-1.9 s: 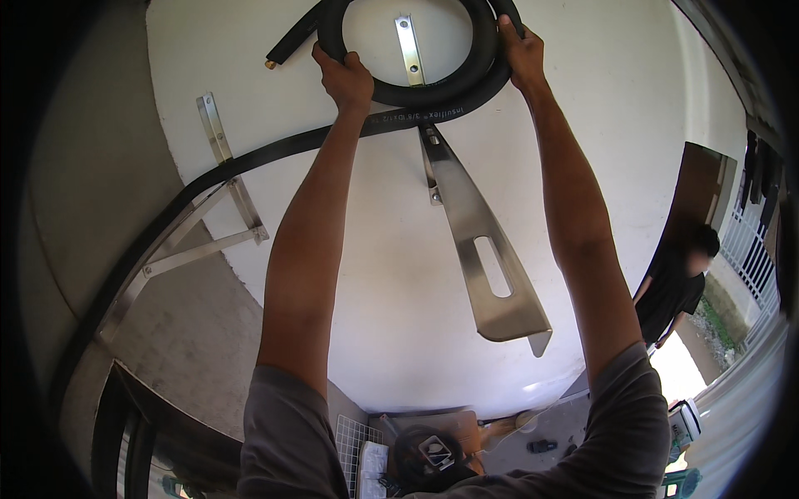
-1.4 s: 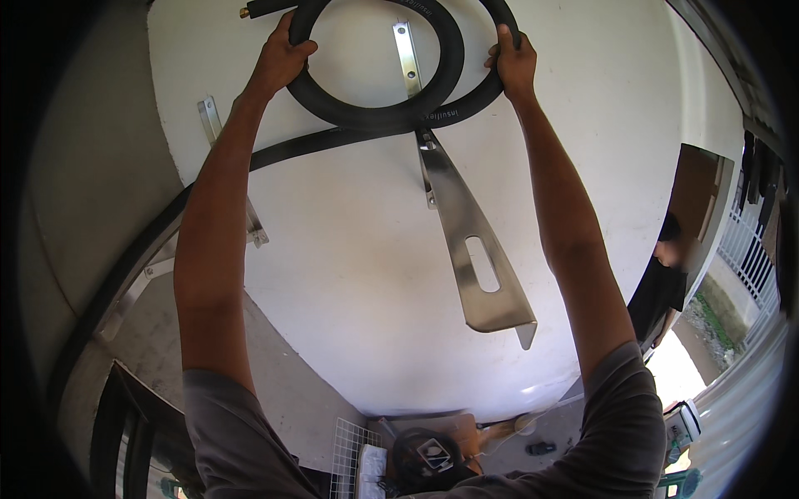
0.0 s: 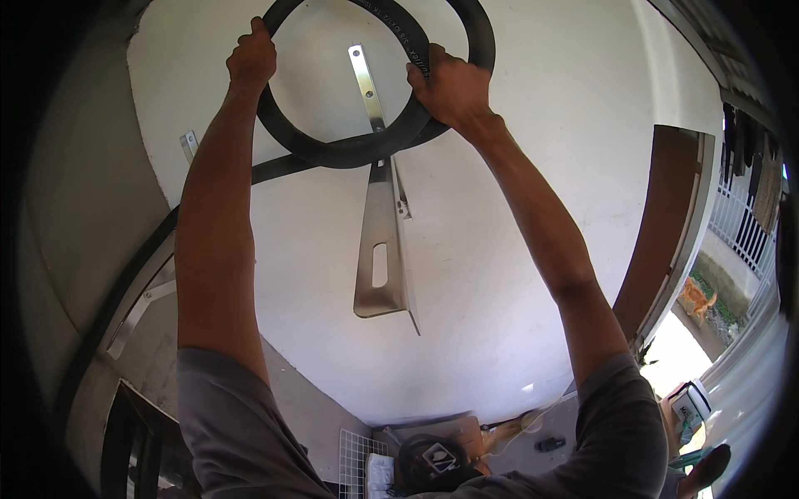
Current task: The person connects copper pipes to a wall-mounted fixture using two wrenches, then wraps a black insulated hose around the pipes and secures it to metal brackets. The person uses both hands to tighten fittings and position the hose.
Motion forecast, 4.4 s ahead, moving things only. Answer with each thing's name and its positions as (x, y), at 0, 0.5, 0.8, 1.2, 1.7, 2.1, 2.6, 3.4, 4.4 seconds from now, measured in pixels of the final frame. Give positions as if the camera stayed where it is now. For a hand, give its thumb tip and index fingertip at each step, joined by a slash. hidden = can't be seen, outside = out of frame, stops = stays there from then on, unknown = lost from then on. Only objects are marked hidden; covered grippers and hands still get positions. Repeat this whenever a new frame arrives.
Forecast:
long black insulated pipe with loop: (352, 152) (353, 152) (360, 149) (360, 158) (372, 140) (364, 145) (358, 146) (371, 127) (381, 128)
left hand: (266, 44)/(256, 31) (277, 64)/(243, 69) (336, 161)/(318, 137) (332, 156)/(326, 146) (343, 150)/(325, 145) (344, 148)/(327, 142) (346, 147)/(329, 140) (341, 147)/(322, 139) (388, 133)/(388, 117)
right hand: (409, 72)/(433, 69) (348, 28)/(364, 0) outside (357, 5)/(377, 17) (394, 11)/(404, 16) (394, 32)/(412, 42) (383, 29)/(420, 40) outside (420, 22)/(441, 34)

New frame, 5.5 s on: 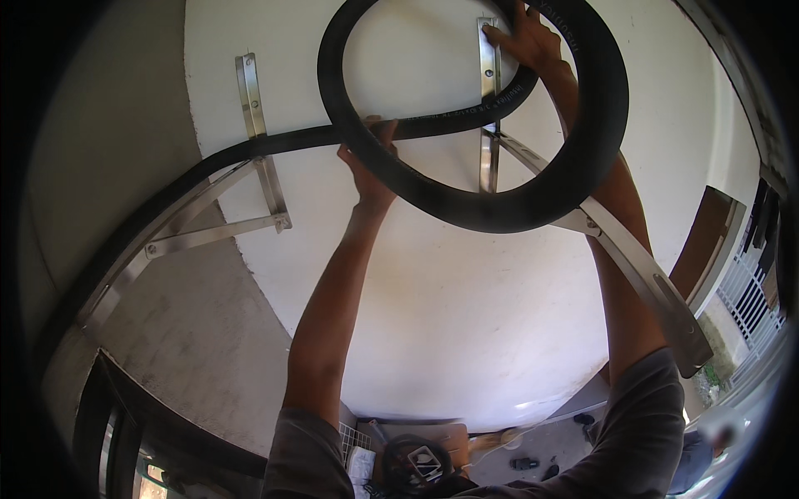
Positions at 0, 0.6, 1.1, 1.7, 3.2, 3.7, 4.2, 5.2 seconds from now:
long black insulated pipe with loop: (449, 122) (450, 123) (453, 114) (435, 106) (454, 106) (439, 121) (434, 120) (421, 112)
left hand: (399, 130)/(395, 107) (369, 2)/outside (365, 5)/outside outside/(346, 2) (361, 3)/(334, 2) (365, 3)/(337, 0) outside (388, 136)/(361, 112)

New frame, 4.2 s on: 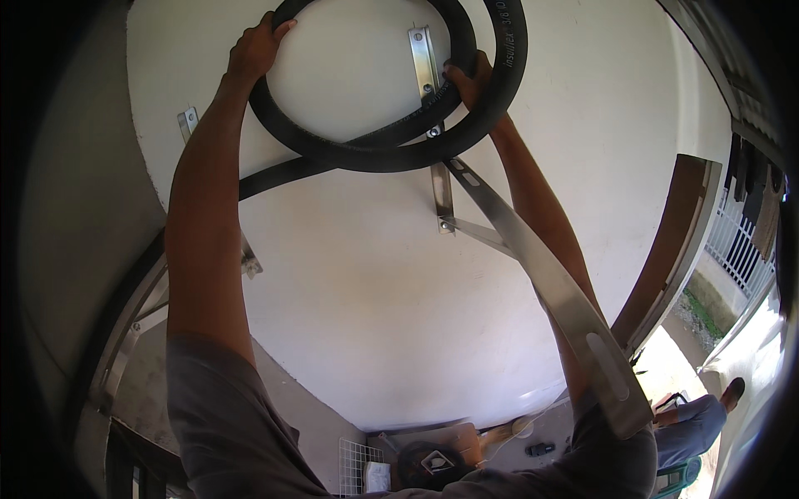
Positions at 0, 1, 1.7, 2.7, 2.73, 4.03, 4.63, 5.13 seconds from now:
long black insulated pipe with loop: (381, 143) (366, 139) (348, 147) (346, 180) (345, 179) (335, 175) (340, 175) (339, 170)
left hand: (291, 21)/(267, 18) (337, 168)/(306, 150) (339, 170)/(313, 162) (440, 141)/(393, 121) (438, 141)/(394, 123) (289, 33)/(248, 15) (310, 3)/(273, 5) (228, 86)/(231, 97)
right hand: (444, 65)/(455, 57) (438, 32)/(450, 12) (409, 23)/(423, 7) (399, 17)/(411, 2) (396, 17)/outside (387, 23)/(401, 13) (386, 20)/(400, 5) (389, 15)/(404, 7)

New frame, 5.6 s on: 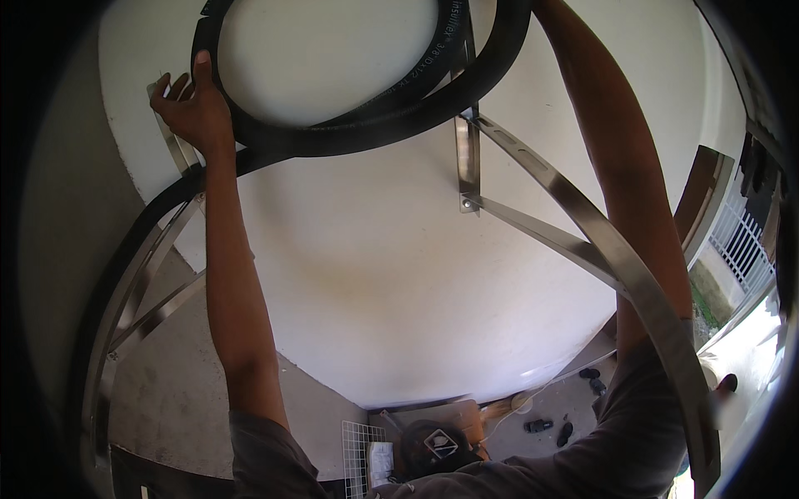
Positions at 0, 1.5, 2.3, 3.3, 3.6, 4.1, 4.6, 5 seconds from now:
long black insulated pipe with loop: (350, 132) (304, 139) (301, 143) (320, 137) stops
left hand: (236, 37)/(202, 51) (387, 120)/(440, 60) (398, 113)/(443, 66) (405, 118)/(452, 70) (407, 117)/(447, 73) (413, 112)/(450, 63) (417, 112)/(444, 64) (419, 110)/(445, 64)

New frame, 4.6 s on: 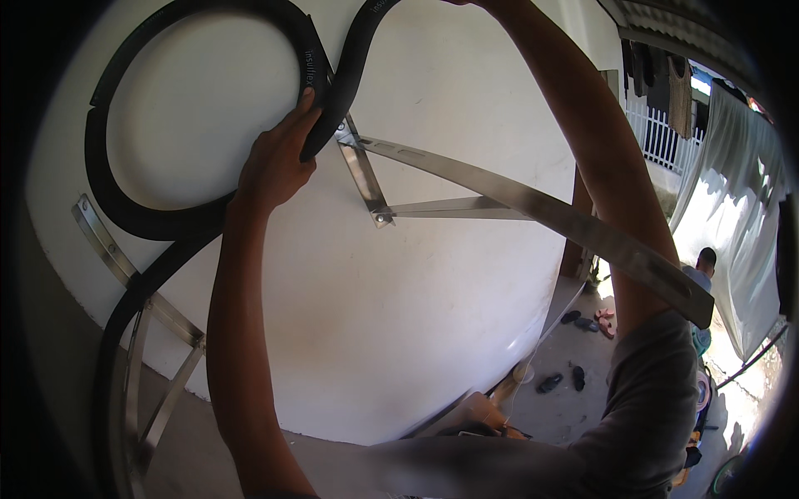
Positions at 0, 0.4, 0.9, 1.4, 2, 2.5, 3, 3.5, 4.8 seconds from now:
long black insulated pipe with loop: (225, 215) (229, 213) (233, 211) (255, 219) hidden hidden hidden hidden (316, 285)
coiled black insulated pipe: (461, 449) (461, 449) (461, 449) (461, 449) (461, 449) (471, 453) (471, 457) (441, 450) outside
left hand: (306, 157)/(315, 105) (308, 154)/(316, 105) (315, 155)/(322, 108) (325, 163)/(347, 116) (447, 481)/(430, 476) outside (475, 483)/(461, 488) outside/(406, 495) unknown
right hand: outside outside (389, 28)/outside (470, 114)/(446, 100) (530, 429)/(531, 426) (497, 456)/(506, 459) (504, 469)/(507, 455) (502, 438)/(505, 402) (485, 400)/(430, 410)

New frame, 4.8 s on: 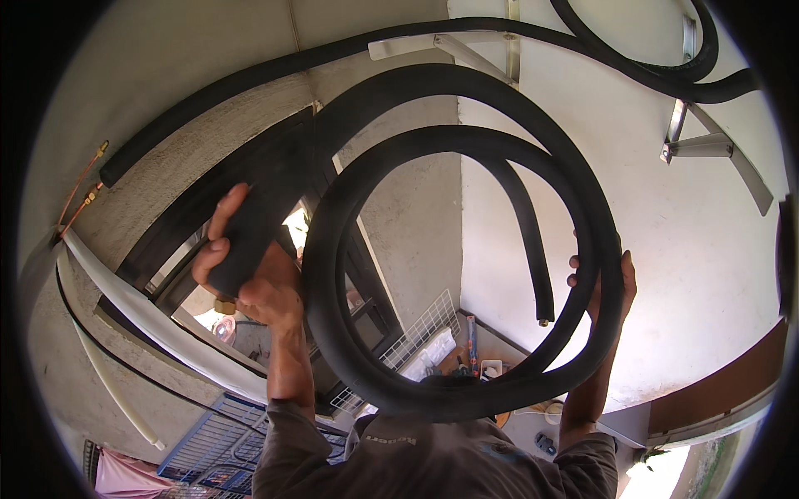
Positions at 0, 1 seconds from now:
coiled black insulated pipe: (456, 243) (518, 263)
left hand: (254, 302)/(216, 238) (186, 100)/(204, 104)
right hand: (631, 251)/(601, 224) (595, 389)/(661, 385)

